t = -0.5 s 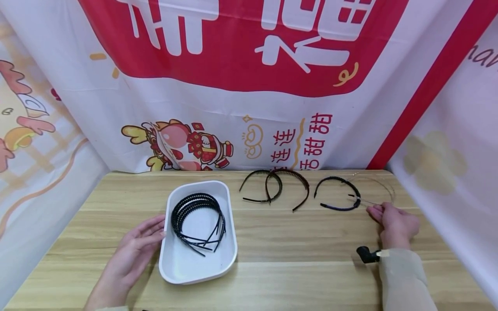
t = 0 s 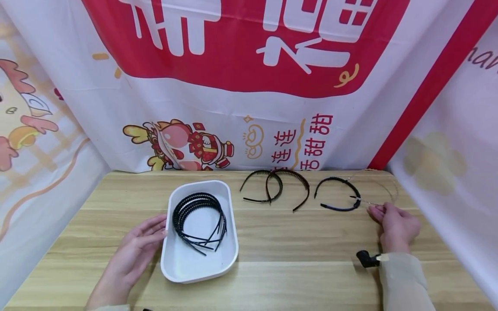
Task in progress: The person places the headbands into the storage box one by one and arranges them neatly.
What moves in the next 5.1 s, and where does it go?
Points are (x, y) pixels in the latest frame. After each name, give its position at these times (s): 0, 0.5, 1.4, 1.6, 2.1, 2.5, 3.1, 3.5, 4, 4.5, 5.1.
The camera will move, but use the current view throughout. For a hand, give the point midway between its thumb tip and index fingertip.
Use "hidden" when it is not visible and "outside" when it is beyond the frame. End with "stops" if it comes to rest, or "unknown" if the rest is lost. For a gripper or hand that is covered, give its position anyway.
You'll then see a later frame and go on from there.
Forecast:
thin gold pearl headband: (384, 174) (382, 172) (372, 161) (368, 163) (365, 163) (362, 164) (338, 158) (302, 157) (277, 157) (249, 159) (225, 168)
right hand: (380, 202) (379, 204) (372, 196) (369, 196) (366, 196) (364, 196) (344, 189) (314, 184) (294, 182) (268, 185) (246, 191)

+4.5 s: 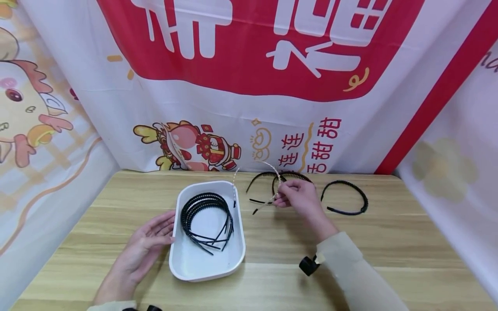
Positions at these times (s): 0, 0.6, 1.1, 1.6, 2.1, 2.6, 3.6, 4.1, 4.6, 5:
thin gold pearl headband: (257, 161) (232, 170) (210, 182) (206, 189) stops
right hand: (275, 187) (253, 193) (231, 198) (226, 200) (225, 202) (223, 206) (225, 207) (224, 202) (249, 197) (281, 195)

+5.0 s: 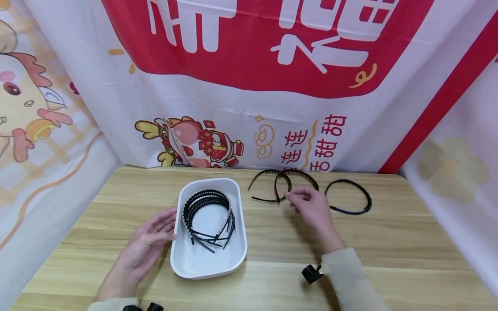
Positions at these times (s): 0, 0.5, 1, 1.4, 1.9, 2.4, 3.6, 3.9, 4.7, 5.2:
dark navy headband: (357, 184) (357, 184) (357, 184) (357, 184) (357, 186) (356, 186) (358, 184) (358, 181) (343, 167) (329, 165)
right hand: (284, 193) (321, 196) (352, 203) (355, 208) (358, 210) (362, 210) (362, 207) (364, 205) (353, 196) (342, 193)

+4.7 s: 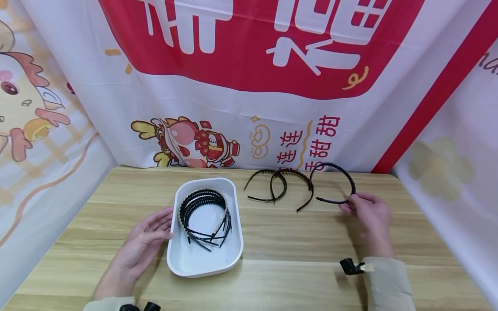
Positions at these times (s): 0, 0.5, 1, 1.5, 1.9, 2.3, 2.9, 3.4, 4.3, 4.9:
dark navy headband: (337, 166) (324, 164) (311, 164) (297, 168) (288, 169) (275, 172) (236, 172) (217, 176) (207, 184) (205, 184)
right hand: (347, 194) (335, 192) (325, 192) (314, 194) (305, 196) (292, 197) (256, 191) (236, 191) (223, 192) (220, 193)

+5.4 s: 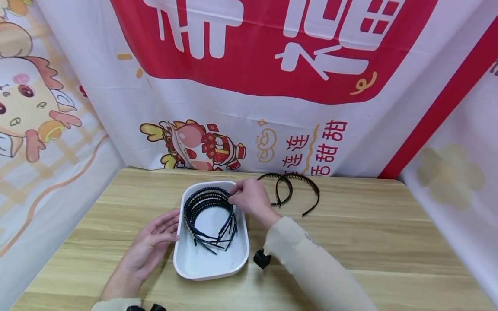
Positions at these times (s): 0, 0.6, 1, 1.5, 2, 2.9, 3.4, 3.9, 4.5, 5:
brown toothed headband: (303, 176) (303, 176) (303, 176) (303, 176) (303, 176) (303, 176) (303, 176) (304, 176) (303, 174) (299, 167)
right hand: (226, 197) (225, 197) (224, 196) (226, 196) (239, 198) (300, 196) (313, 202) (313, 200) stops

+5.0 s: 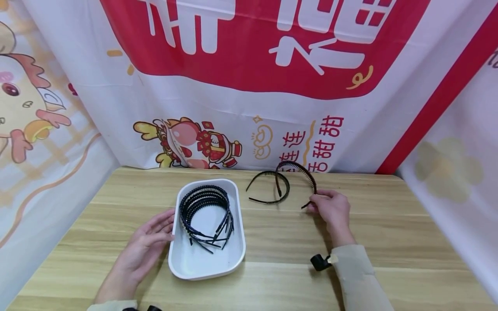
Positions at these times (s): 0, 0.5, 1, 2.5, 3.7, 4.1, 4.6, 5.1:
brown toothed headband: (296, 163) (288, 163) (275, 161) (218, 175) (206, 181) (202, 180) stops
right hand: (309, 194) (303, 193) (292, 192) (241, 195) (228, 194) stops

